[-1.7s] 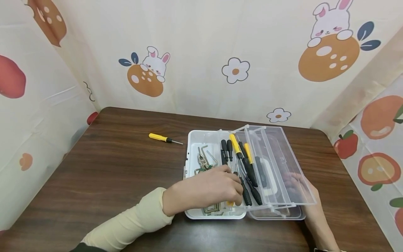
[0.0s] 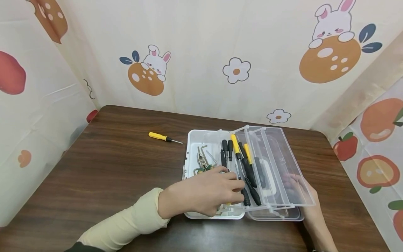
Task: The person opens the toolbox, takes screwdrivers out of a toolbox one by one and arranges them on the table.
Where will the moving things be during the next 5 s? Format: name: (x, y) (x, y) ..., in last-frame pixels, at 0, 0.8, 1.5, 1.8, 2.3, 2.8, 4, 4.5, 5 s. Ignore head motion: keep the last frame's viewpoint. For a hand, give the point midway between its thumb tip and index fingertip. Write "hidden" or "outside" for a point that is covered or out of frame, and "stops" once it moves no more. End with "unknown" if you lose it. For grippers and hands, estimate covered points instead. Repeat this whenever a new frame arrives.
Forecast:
yellow-handled screwdriver: (229, 202) (235, 185) (190, 135) (176, 133) (170, 138) (169, 144) (169, 148) (148, 151) (148, 151)
left hand: (228, 200) (240, 193) (198, 141) (182, 136) (175, 143) (171, 149) (170, 148) (179, 138) (197, 143)

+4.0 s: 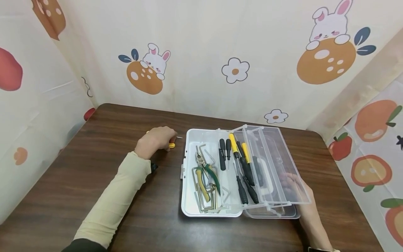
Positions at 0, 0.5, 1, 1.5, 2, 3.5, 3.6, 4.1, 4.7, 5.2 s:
yellow-handled screwdriver: (170, 146) (150, 148) stops
black screwdriver: (241, 187) (241, 187) (241, 187) (241, 187) (241, 187) hidden hidden (244, 193) (237, 174) (208, 137)
left hand: (169, 147) (177, 137) (196, 142) (229, 171) (239, 196) (246, 201) (245, 201) (244, 199) (239, 173) (214, 139)

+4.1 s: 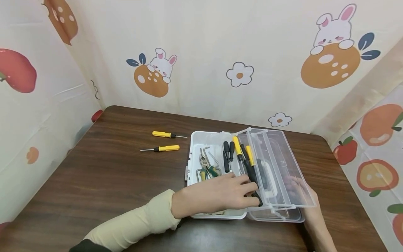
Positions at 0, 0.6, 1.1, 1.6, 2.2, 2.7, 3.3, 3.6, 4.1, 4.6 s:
black screwdriver: (248, 194) (242, 175) (214, 139) (194, 128) (179, 131) (179, 137) (179, 140) (179, 139) (174, 140) (168, 141)
left hand: (248, 200) (243, 175) (218, 141) (195, 129) (182, 135) (182, 138) (180, 142) (181, 140) (190, 139) (221, 162)

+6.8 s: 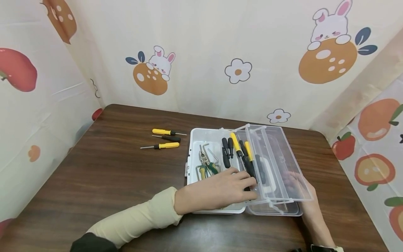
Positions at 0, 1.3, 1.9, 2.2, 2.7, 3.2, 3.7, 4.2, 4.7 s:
black screwdriver: (250, 188) (244, 182) (217, 149) (198, 137) (182, 141) (179, 150) hidden hidden hidden
left hand: (248, 197) (248, 188) (217, 149) (201, 141) (184, 143) (178, 149) (178, 149) (184, 141) (198, 145)

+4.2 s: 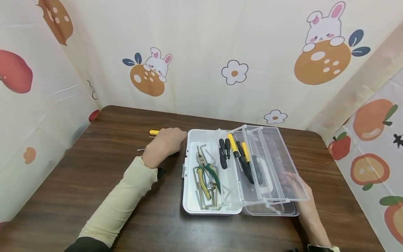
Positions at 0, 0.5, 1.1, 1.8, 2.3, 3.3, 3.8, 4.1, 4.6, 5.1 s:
black screwdriver: (222, 158) (222, 158) (222, 158) hidden hidden hidden (226, 191) (226, 190) (227, 190) (229, 176)
left hand: (181, 142) (195, 146) (223, 163) (224, 171) (225, 177) (223, 188) (224, 187) (224, 187) (224, 188) (224, 174)

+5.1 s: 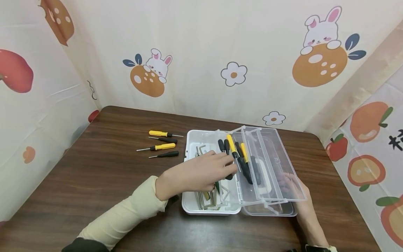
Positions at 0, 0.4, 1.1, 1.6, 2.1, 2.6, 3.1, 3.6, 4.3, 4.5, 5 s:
black screwdriver: (229, 176) (227, 173) (199, 134) (174, 140) (173, 148) (169, 148) (165, 149) (161, 150) stops
left hand: (223, 174) (230, 172) (202, 137) (175, 142) (171, 148) (178, 140) (207, 138) (219, 151) (223, 150) (224, 151) (223, 159)

